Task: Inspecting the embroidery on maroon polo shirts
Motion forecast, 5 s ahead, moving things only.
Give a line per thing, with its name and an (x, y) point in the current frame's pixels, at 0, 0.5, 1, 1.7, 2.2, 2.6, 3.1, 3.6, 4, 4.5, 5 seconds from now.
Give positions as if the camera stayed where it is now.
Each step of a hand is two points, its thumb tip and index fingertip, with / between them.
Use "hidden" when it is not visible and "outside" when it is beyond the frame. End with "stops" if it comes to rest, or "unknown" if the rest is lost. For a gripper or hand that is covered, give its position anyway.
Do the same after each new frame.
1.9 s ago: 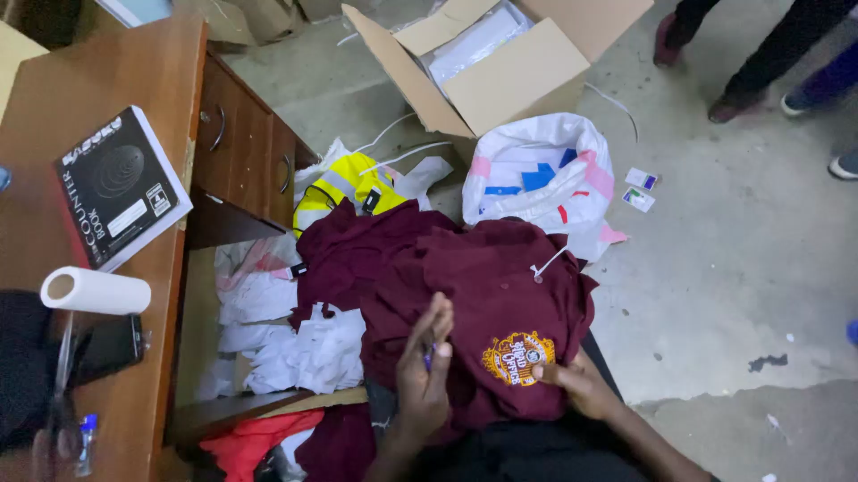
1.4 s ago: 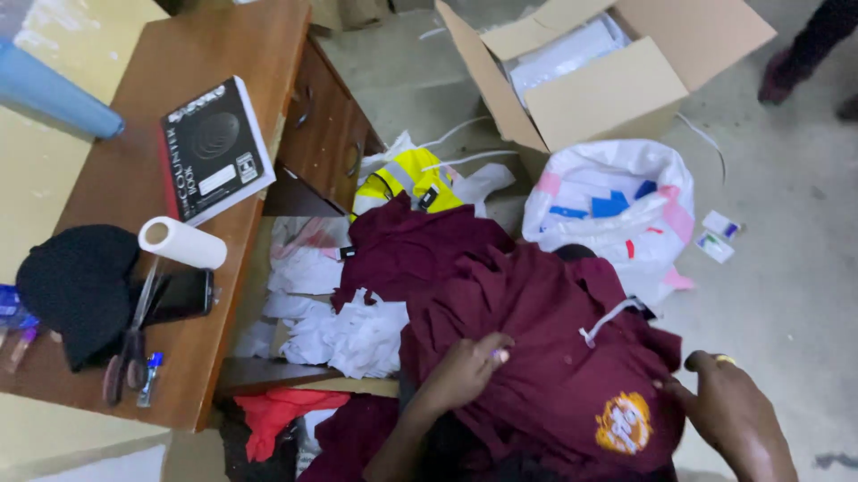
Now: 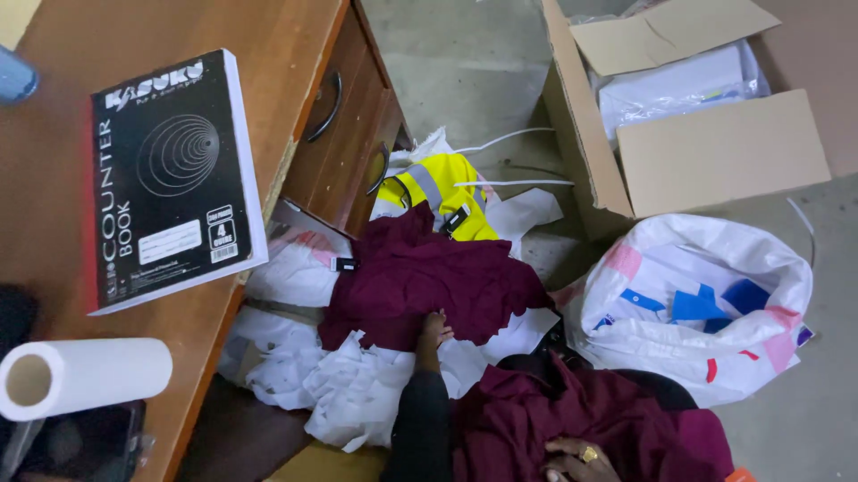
maroon embroidered polo shirt: (587, 423) (576, 421) (570, 460) hidden hidden hidden hidden hidden hidden hidden hidden
maroon embroidered polo shirt: (433, 285) (448, 288) (552, 358) (535, 407) (515, 419) (504, 397) (508, 384) (523, 384) (516, 374) (512, 375) (513, 363)
small purple-handled thread snips: hidden hidden hidden (458, 402) (516, 433) (507, 406) (489, 387) (517, 397) (478, 360) (468, 327) (494, 371)
left hand: (446, 309)/(446, 308) (432, 258)/(437, 253) unknown
right hand: (549, 470)/(559, 466) (562, 441)/(552, 436) (618, 334)/(578, 323) (643, 336)/(621, 326) (535, 368)/(551, 332) (561, 332)/(547, 330) (546, 355)/(526, 353) (543, 361)/(530, 358) (522, 390)/(512, 364) (525, 387)/(516, 363) (549, 349)/(532, 354)

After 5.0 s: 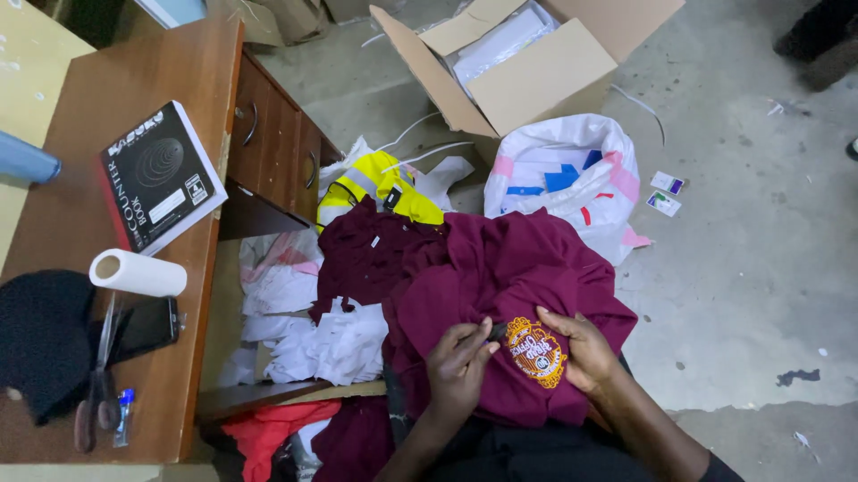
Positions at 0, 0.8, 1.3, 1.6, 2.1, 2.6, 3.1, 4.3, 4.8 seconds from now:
small purple-handled thread snips: (491, 335) (509, 361) (508, 359) (506, 350) (507, 346) (502, 348) (507, 429) (501, 363) (503, 351)
left hand: (494, 348)/(490, 321) (512, 371)/(507, 341) (513, 369)/(506, 341) (512, 364)/(504, 336) (506, 354)/(508, 334) (504, 354)/(504, 334) (531, 423)/(547, 405) (509, 374)/(503, 340) (506, 364)/(496, 340)
right hand: (546, 314)/(529, 320) (548, 306)/(539, 312) (550, 306)/(550, 316) (548, 306)/(544, 311) (548, 304)/(548, 307) (549, 311)/(541, 308) (547, 305)/(544, 311) (536, 352)/(539, 321) (524, 356)/(525, 330)

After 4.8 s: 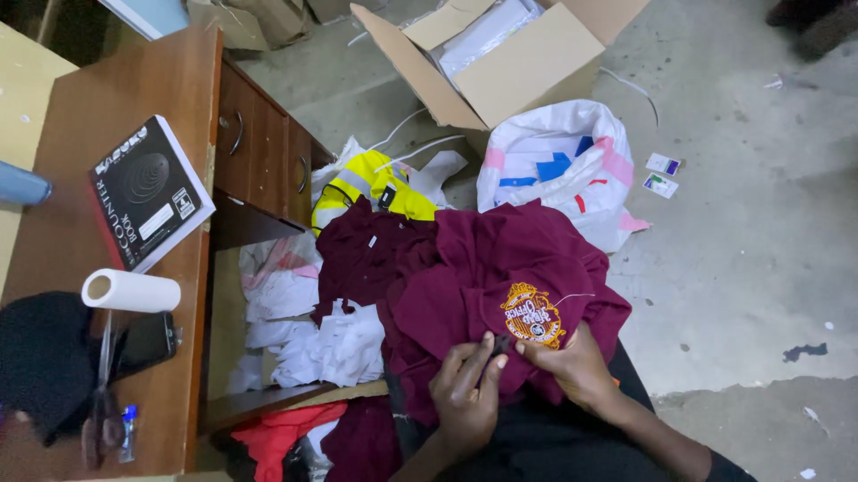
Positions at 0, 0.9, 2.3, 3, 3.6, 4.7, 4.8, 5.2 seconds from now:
left hand: (500, 361)/(490, 338) (495, 358)/(489, 336) (505, 369)/(508, 351) (503, 355)/(505, 334) stops
right hand: (520, 351)/(520, 324) (519, 356)/(516, 329) (534, 342)/(517, 340) (536, 371)/(524, 349) stops

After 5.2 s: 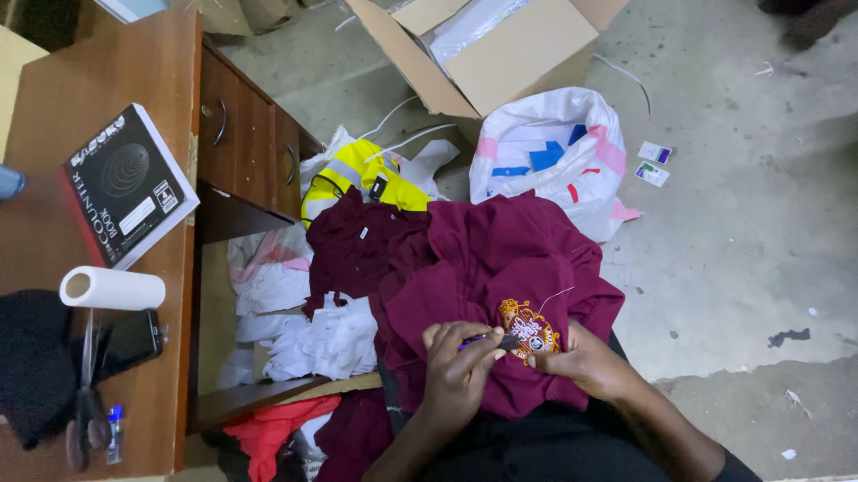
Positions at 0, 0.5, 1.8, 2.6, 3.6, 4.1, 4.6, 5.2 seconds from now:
left hand: (503, 355)/(502, 332) (504, 347)/(503, 331) (497, 346)/(493, 327) (506, 349)/(503, 329) (501, 342)/(497, 323) (497, 341)/(492, 322) (498, 345)/(487, 320) (505, 361)/(491, 336)
right hand: (535, 365)/(522, 348) (533, 366)/(521, 350) (534, 367)/(520, 339) (529, 367)/(516, 343) (524, 364)/(515, 350) (524, 362)/(514, 341) (522, 359)/(511, 339) (516, 351)/(512, 322)

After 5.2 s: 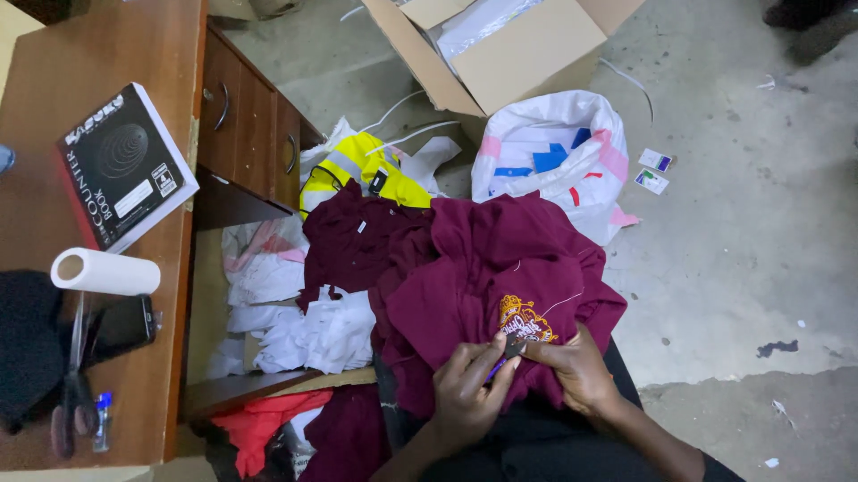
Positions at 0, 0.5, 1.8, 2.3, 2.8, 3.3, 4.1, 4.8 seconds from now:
right hand: (524, 350)/(520, 321) (521, 351)/(520, 318) (524, 351)/(520, 324) (520, 353)/(515, 329) (521, 351)/(514, 325) (521, 351)/(514, 326) (520, 351)/(516, 327) (547, 320)/(528, 329)

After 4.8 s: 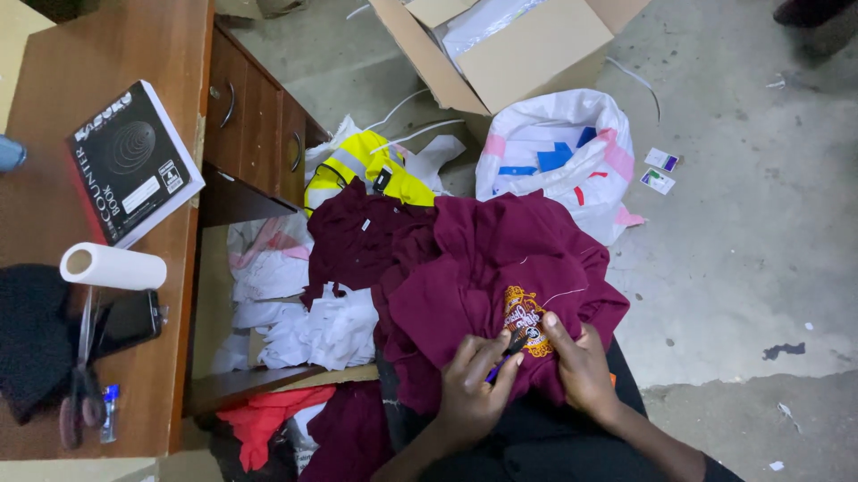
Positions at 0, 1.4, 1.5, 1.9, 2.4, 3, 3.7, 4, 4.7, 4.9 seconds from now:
right hand: (550, 319)/(531, 328) (547, 320)/(534, 336) (552, 319)/(535, 335) (553, 319)/(542, 342) (548, 320)/(540, 344) (549, 321)/(540, 343) (549, 322)/(536, 339) (547, 324)/(535, 343) stops

